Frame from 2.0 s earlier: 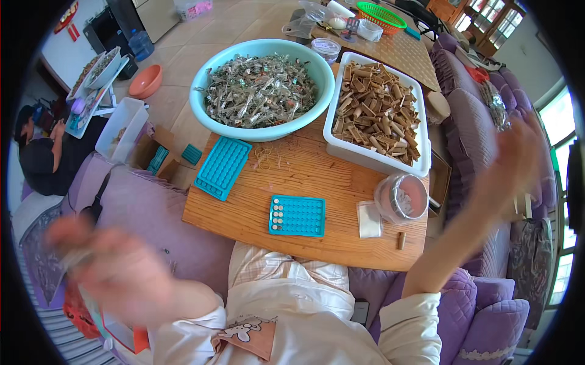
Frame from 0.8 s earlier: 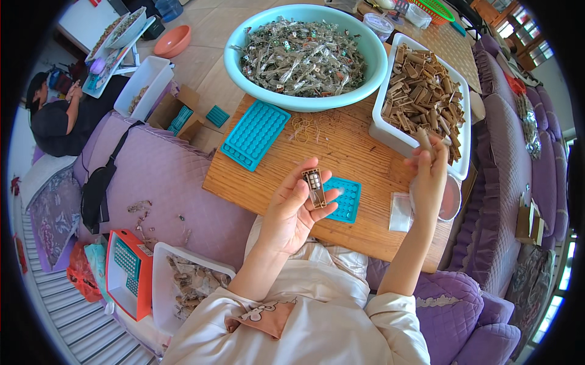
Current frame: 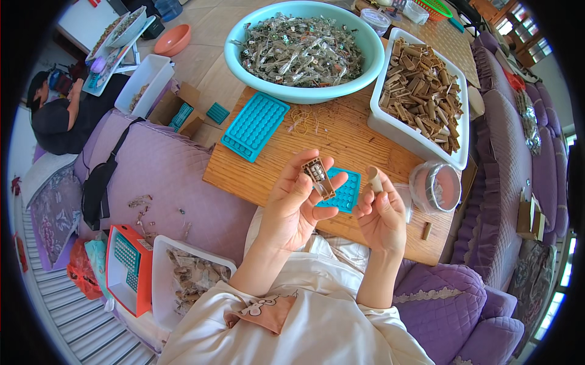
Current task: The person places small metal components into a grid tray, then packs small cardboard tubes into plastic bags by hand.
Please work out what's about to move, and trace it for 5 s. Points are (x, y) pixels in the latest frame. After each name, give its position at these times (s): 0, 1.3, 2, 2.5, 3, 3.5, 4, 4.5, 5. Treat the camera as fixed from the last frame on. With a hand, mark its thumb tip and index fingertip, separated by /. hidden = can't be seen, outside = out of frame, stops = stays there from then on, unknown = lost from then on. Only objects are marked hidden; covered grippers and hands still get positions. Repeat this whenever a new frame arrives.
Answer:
brown tube half-shell: (319, 178) (324, 185) (323, 186) (315, 187) (335, 184) (331, 180) (345, 187) (362, 210) (364, 219)
brown tube half-shell: (375, 180) (341, 190) (325, 192) (318, 189) (336, 185) (332, 181) (346, 187) (363, 210) (366, 220)
left hand: (303, 175)/(311, 150) (325, 197)/(322, 168) (331, 199)/(329, 175) (294, 169)/(323, 175) (321, 178)/(345, 171) (316, 171)/(332, 163) (330, 177)/(348, 170) (355, 194)/(371, 198) (358, 202)/(376, 206)
right hand: (387, 191)/(371, 169) (343, 202)/(337, 186) (316, 206)/(325, 192) (310, 202)/(324, 200) (341, 198)/(339, 195) (442, 186)/(440, 180) (436, 181)/(435, 176) (397, 210)/(398, 207) (379, 209)/(378, 207)

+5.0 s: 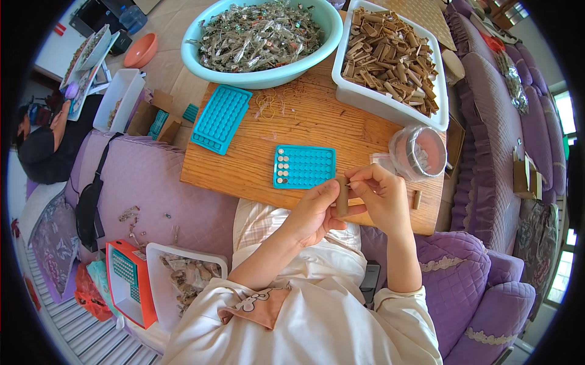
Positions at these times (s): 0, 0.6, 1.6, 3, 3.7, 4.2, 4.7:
brown tube half-shell: (341, 195) (337, 201) (312, 205) hidden hidden hidden hidden
brown tube half-shell: (343, 195) (338, 201) (314, 205) hidden hidden hidden hidden
brown tube half-shell: hidden hidden hidden hidden (409, 113) (363, 137) (306, 168)
small LED component with clear tip: hidden hidden hidden hidden (108, 243) (197, 192) (287, 177)
left hand: (331, 178)/(353, 180) (328, 183)/(345, 188) (303, 187)/(324, 191) (143, 206)/(139, 210) (107, 241)/(107, 239) (199, 198)/(194, 188) (283, 178)/(279, 168)
right hand: (355, 183)/(354, 180) (345, 192)/(344, 190) (325, 192)/(323, 188) (414, 85)/(418, 82) (404, 122)/(409, 122) (352, 140)/(329, 134) (308, 171)/(298, 186)

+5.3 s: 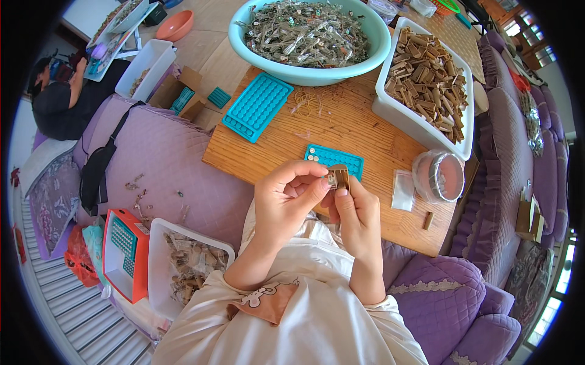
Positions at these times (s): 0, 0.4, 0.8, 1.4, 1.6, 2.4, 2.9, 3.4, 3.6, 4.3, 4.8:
brown tube half-shell: (339, 178) (332, 182) (329, 178) (316, 169) (314, 172) (296, 169) (300, 204) (281, 189) (278, 186) (293, 193) (297, 200)
small LED component with clear tip: (330, 181) (332, 185) (330, 181) (316, 170) (315, 172) (295, 167) (303, 205) (282, 190) (279, 187) (290, 194) (297, 199)
left hand: (325, 184)/(323, 171) (329, 184)/(342, 172) (330, 181)/(341, 169) (320, 174)/(321, 156) (315, 176)/(317, 157) (288, 170)/(296, 155) (306, 209)/(300, 193) (285, 192)/(282, 179) (280, 189)/(280, 175) (293, 191)/(298, 179) (297, 198)/(304, 187)
right hand: (336, 187)/(328, 194) (329, 190)/(325, 195) (331, 186)/(318, 201) (326, 183)/(330, 171) (332, 182)/(342, 168) (317, 194)/(314, 168) (305, 206)/(307, 197) (306, 182)/(307, 171) (321, 158)/(324, 149) (299, 188)/(298, 185) (320, 165)/(322, 158)

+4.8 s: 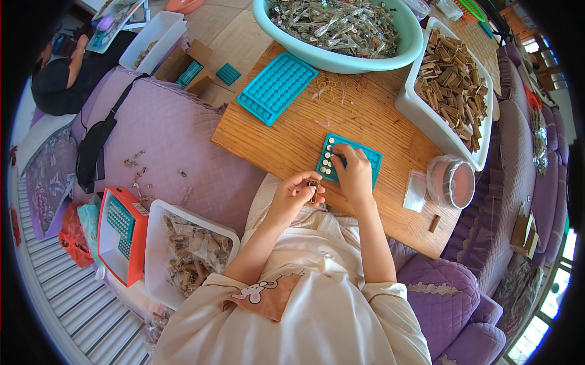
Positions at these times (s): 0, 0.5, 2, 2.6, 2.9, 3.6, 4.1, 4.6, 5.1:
brown tube half-shell: (312, 191) (320, 193) (320, 188) (333, 193) (339, 195) (329, 193) (331, 192) (326, 186) (328, 161)
brown tube half-shell: hidden hidden hidden hidden hidden hidden hidden (452, 89) (414, 133)
small LED component with clear tip: (312, 190) hidden hidden hidden hidden hidden hidden (326, 187) (330, 164)
left hand: (312, 189)/(319, 178) (318, 193)/(325, 178) (319, 186)/(326, 174) (331, 198)/(337, 187) (343, 200)/(348, 191) (332, 199)/(338, 186) (335, 195)/(340, 183) (320, 175)/(330, 169) (316, 157)/(323, 141)
right hand: (337, 156)/(341, 149) (332, 190)/(336, 186) (333, 185)/(338, 181) (341, 197)/(344, 189) (352, 197)/(354, 180) (449, 71)/(450, 65) (452, 80)/(451, 78) (451, 87)/(451, 85) (427, 145)/(430, 138)

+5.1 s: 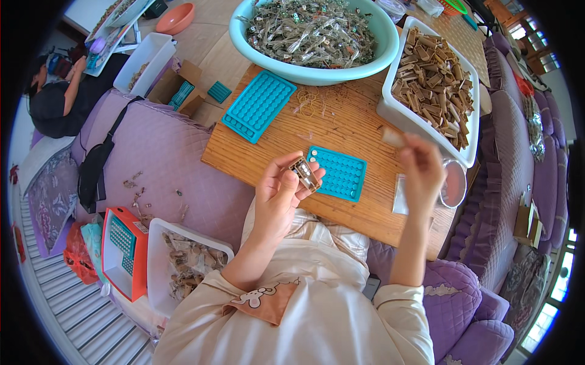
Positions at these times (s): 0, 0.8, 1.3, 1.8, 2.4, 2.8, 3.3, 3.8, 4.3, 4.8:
brown tube half-shell: (305, 174) (320, 179) (317, 191) (310, 196) (316, 194) (347, 191) (361, 218) (358, 228) (367, 202) (337, 221)
brown tube half-shell: (393, 138) (329, 180) (319, 195) (312, 196) (319, 194) (347, 192) (363, 221) (360, 229) (368, 203) (338, 222)
small LED component with clear tip: (307, 177) hidden hidden hidden hidden (366, 171) (391, 202) (390, 217) (359, 179) hidden
left hand: (292, 171)/(301, 156) (324, 191)/(317, 168) (327, 203)/(325, 172) (285, 177)/(315, 181) (295, 174)/(323, 181) (329, 197)/(341, 177) (352, 244)/(365, 192) (372, 241)/(375, 205) (370, 225)/(352, 183) (357, 235)/(348, 208)
right hand: (407, 149)/(410, 141) (326, 193)/(337, 183) (318, 200)/(321, 185) (301, 213)/(317, 202) (310, 206)/(325, 206) (344, 198)/(367, 195) (363, 234)/(348, 205) (380, 224)/(352, 209) (396, 202)/(370, 188) (342, 212)/(329, 199)

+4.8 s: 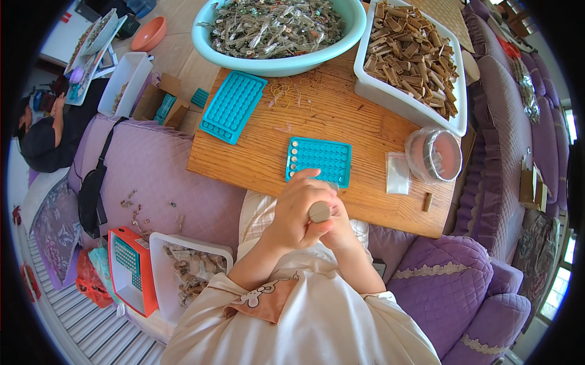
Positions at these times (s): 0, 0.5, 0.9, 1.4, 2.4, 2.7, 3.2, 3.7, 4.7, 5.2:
brown tube half-shell: (319, 212) (284, 189) (305, 187) (303, 185) (327, 197) (332, 200) (331, 198) (329, 196) hidden hidden
brown tube half-shell: (321, 213) (286, 189) (307, 187) (305, 185) (329, 197) (334, 200) (332, 198) (331, 196) hidden hidden
left hand: (339, 225)/(327, 197) (275, 199)/(302, 180) (299, 192)/(319, 178) (297, 184)/(317, 176) (314, 181)/(339, 182) (322, 184)/(346, 188) (324, 185)/(343, 187) (323, 186)/(340, 188) (178, 279)/(178, 277) (140, 209)/(138, 205)
right hand: (325, 201)/(310, 190) (446, 156)/(444, 149) (433, 144)/(432, 144) (433, 145)/(433, 147) (354, 183)/(354, 176) (345, 192)/(343, 186) (341, 188)/(339, 182) (338, 186)/(337, 184) (352, 180)/(349, 178) (377, 177)/(374, 177)

